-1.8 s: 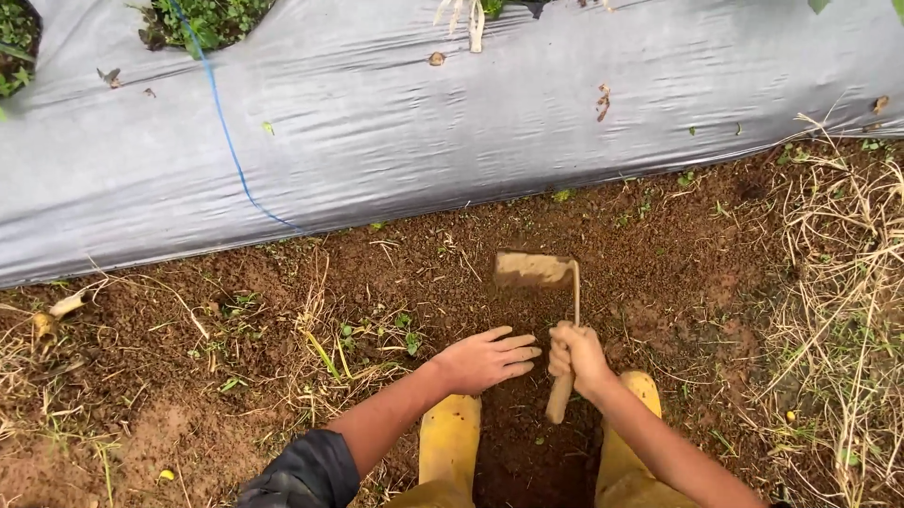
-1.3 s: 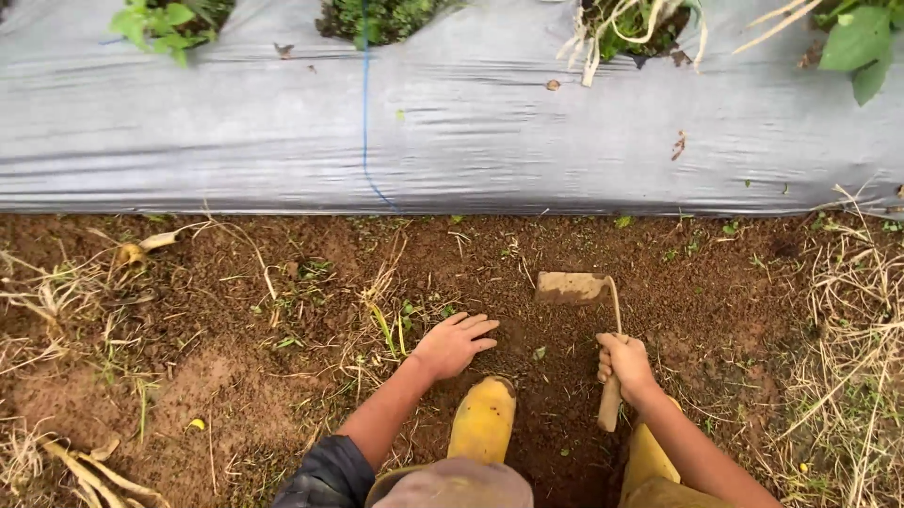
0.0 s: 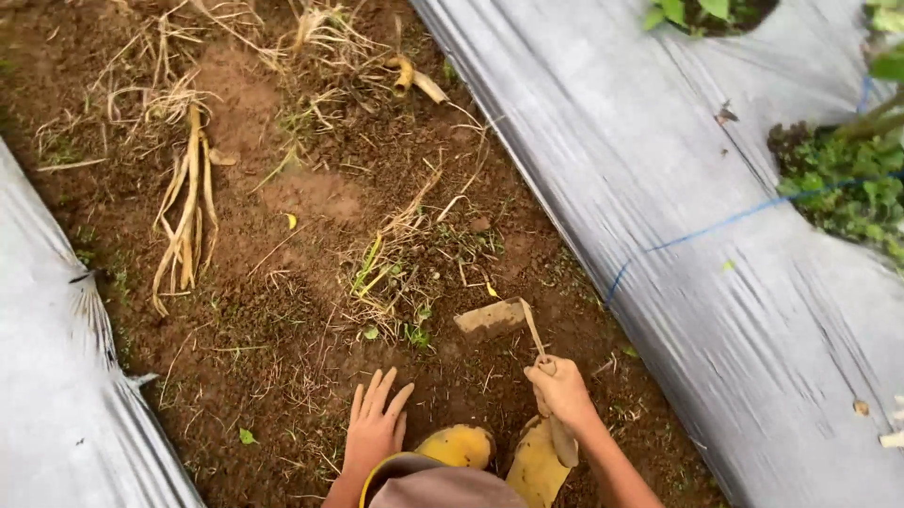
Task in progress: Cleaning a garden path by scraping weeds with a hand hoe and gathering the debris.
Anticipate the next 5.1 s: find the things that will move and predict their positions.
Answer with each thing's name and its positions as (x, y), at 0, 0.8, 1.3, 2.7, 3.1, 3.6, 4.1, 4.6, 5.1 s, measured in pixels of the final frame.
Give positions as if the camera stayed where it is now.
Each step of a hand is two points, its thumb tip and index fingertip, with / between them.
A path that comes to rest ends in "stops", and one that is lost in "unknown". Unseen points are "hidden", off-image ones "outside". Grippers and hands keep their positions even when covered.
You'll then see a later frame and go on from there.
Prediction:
hand hoe with wooden handle: (537, 343) (507, 291) (514, 298) (463, 254) (388, 282) (413, 216) (481, 234) (409, 268) (416, 246)
bunch of dry grass and weeds: (395, 268) (395, 268) (395, 268) (374, 281) (351, 263) (309, 204) (298, 205) stops
left hand: (402, 413)/(413, 386) (355, 436)/(347, 422) (357, 419)/(341, 408) (301, 359)/(264, 351) (291, 346)/(262, 338) (291, 275)/(267, 259) (344, 333)/(313, 312) (315, 346)/(296, 335) (360, 326)/(349, 312)
right hand: (527, 371)/(543, 383) (513, 324)/(519, 325) (519, 330)/(524, 339) (476, 288)/(482, 298) (408, 300)/(418, 311) (423, 252)/(423, 263) (483, 263)/(481, 271) (427, 287)/(434, 300) (426, 270)/(428, 283)

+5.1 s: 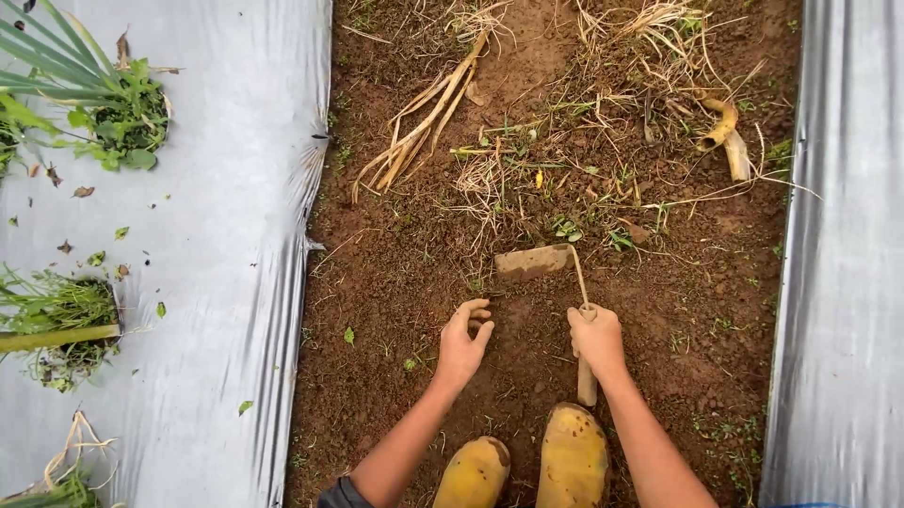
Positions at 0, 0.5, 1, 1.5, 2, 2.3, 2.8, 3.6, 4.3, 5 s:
hand hoe with wooden handle: (581, 285) (580, 286) (581, 284) (580, 283) (675, 288) (643, 215) (690, 222) (648, 144) (675, 201) (692, 141)
bunch of dry grass and weeds: (506, 176) (506, 176) (506, 176) (506, 176) (506, 176) (506, 176) (540, 120) (529, 70) (554, 52) (554, 52)
left hand: (487, 322)/(485, 302) (527, 337)/(522, 323) (540, 386)/(521, 366) (543, 386)/(530, 368) (438, 250)/(409, 216) (501, 260)/(468, 198) (537, 194)/(511, 134) (551, 255)/(566, 210) (521, 175)/(542, 160) (540, 77)/(520, 13)
right hand: (574, 314)/(566, 325) (569, 315)/(579, 328) (569, 311)/(576, 326) (569, 307)/(572, 325) (640, 311)/(645, 323) (619, 244)/(607, 253) (650, 254)/(637, 264) (640, 173)/(646, 185) (649, 227)/(661, 245) (642, 139)/(635, 152)

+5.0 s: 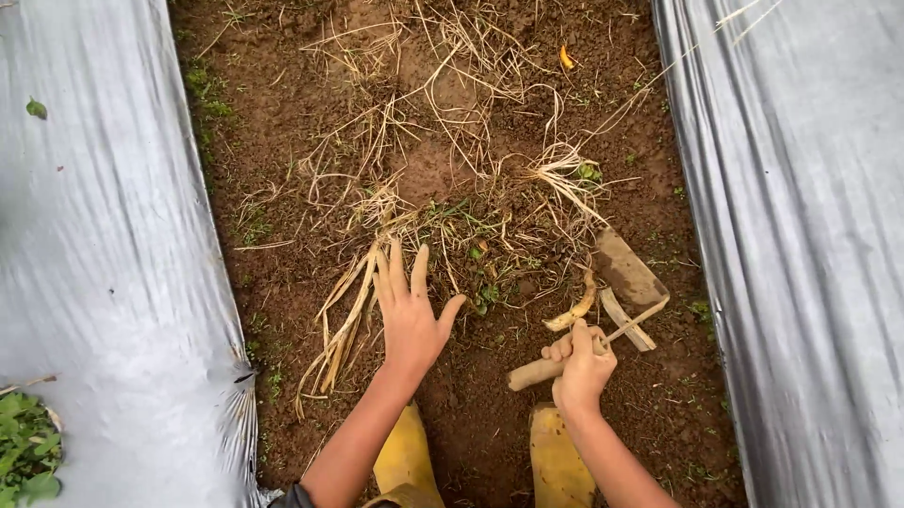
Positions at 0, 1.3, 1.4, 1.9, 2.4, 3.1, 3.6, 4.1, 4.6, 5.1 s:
hand hoe with wooden handle: (624, 327) (601, 201) (592, 217) (534, 285) (546, 306) (551, 275) (548, 293) (546, 282) hidden hidden
bunch of dry grass and weeds: (466, 243) (441, 226) (451, 235) (472, 244) (502, 248) (512, 224) (503, 238) (486, 204) hidden hidden
left hand: (461, 292)/(424, 246) (386, 255)/(357, 217) (403, 263)/(374, 224) (442, 282)/(408, 247) (467, 293)/(448, 253) (504, 291)/(453, 237) (488, 294)/(443, 263) (464, 275)/(408, 240) unknown
right hand: (577, 323)/(575, 346) (574, 208)/(568, 224) (562, 222)/(561, 238) (503, 285)/(506, 300) (520, 306)/(530, 321) (525, 277)/(533, 289) (514, 296)/(524, 312) (507, 278)/(519, 300) unknown

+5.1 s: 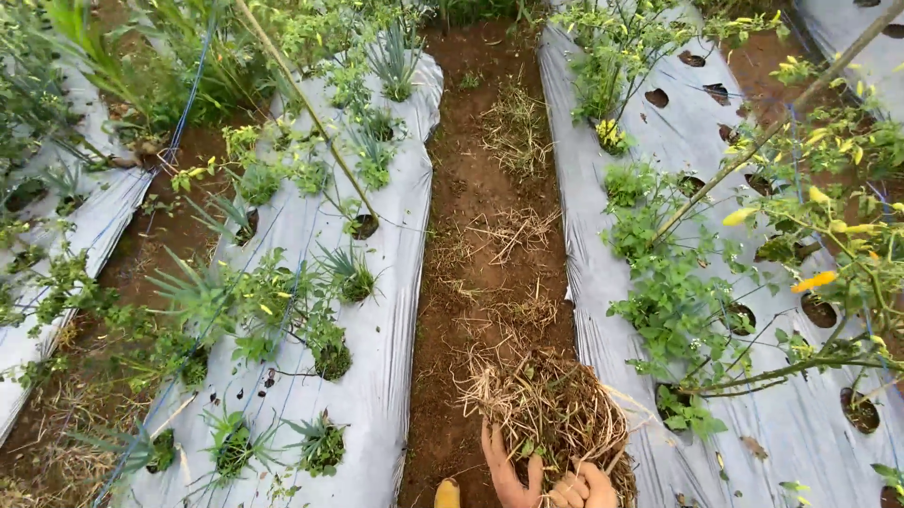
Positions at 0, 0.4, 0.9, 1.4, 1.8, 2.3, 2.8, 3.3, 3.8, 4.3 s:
hand hoe with wooden handle: (576, 473) (571, 433) (496, 255) (479, 155) (492, 67) (482, 12) outside outside outside outside
bunch of dry grass and weeds: (548, 409) (542, 363) (470, 214) (462, 119) (476, 41) outside outside outside outside outside
left hand: (533, 456)/(493, 429) (531, 414)/(489, 391) (465, 255)/(436, 244) (455, 162)/(430, 154) (470, 75)/(448, 69) (459, 26)/(440, 29) outside outside outside outside
right hand: (576, 465)/(595, 500) (570, 414)/(584, 432) (494, 250)/(501, 258) (477, 152)/(484, 156) (490, 65)/(497, 65) (479, 14)/(485, 13) outside outside outside outside

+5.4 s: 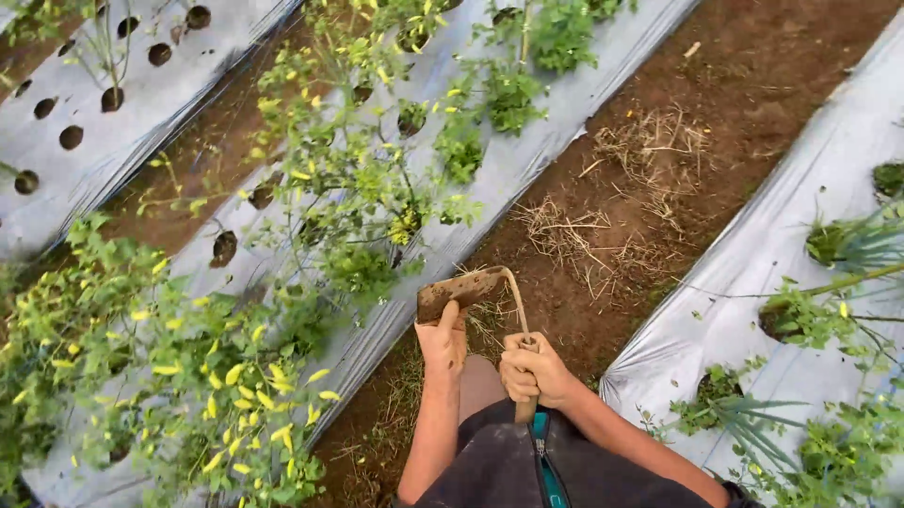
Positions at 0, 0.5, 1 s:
hand hoe with wooden handle: (517, 308) (638, 244) (726, 96)
left hand: (455, 304)/(438, 283) (586, 215)/(571, 212) (687, 64)/(666, 65)
right hand: (497, 358)/(528, 367) (603, 263)/(617, 284) (687, 114)/(700, 127)

